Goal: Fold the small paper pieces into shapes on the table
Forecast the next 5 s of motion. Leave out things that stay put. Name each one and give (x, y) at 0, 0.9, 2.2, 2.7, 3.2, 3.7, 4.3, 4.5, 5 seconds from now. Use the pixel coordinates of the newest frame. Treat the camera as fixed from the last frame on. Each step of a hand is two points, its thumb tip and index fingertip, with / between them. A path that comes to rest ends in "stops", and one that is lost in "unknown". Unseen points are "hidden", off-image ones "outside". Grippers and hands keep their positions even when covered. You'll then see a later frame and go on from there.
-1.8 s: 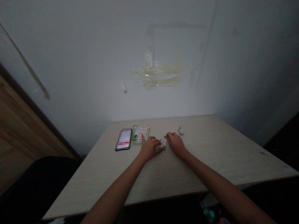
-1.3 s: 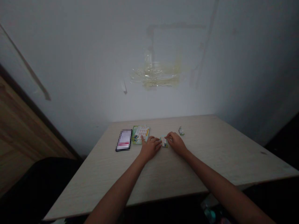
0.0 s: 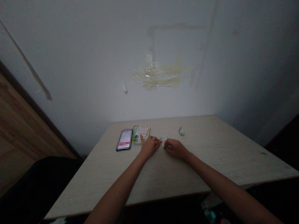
right hand: (168, 148)/(165, 148) (168, 145)/(166, 145) (167, 142)/(165, 141) (168, 142)/(167, 141) (168, 139)/(166, 138) (168, 141)/(165, 139) (167, 143)/(165, 143) (167, 144)/(165, 144) (167, 142)/(165, 142)

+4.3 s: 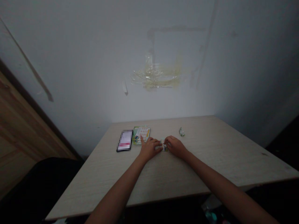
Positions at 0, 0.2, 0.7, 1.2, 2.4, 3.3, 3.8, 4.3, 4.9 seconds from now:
right hand: (168, 144)/(165, 144) (167, 145)/(166, 145) (168, 143)/(165, 143) (170, 147)/(166, 148) (167, 141)/(165, 142) (168, 141)/(165, 139) (167, 143)/(165, 139) (168, 143)/(166, 140) (166, 143)/(164, 138)

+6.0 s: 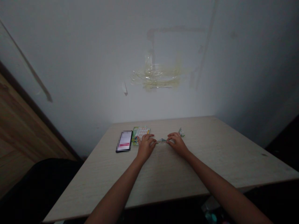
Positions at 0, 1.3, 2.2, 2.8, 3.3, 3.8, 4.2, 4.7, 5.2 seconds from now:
left hand: (156, 143)/(157, 143) (157, 145)/(156, 145) (161, 147)/(161, 145) (161, 148)/(160, 145) (161, 147)/(160, 145) stops
right hand: (167, 141)/(167, 141) (168, 145)/(166, 145) (166, 146)/(166, 146) (166, 144)/(166, 144) (167, 144)/(168, 142) (169, 147)/(165, 146) (169, 148)/(165, 146) (169, 149)/(163, 146) (170, 144)/(166, 142)

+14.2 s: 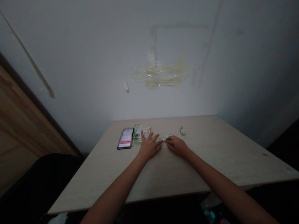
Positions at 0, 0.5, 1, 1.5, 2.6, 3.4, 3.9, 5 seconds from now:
left hand: (162, 145)/(164, 141) (159, 143)/(161, 140) (161, 145)/(164, 142) (158, 145)/(161, 141) (158, 143)/(160, 139) (160, 145)/(161, 142) (159, 144)/(161, 141) (159, 144)/(156, 140)

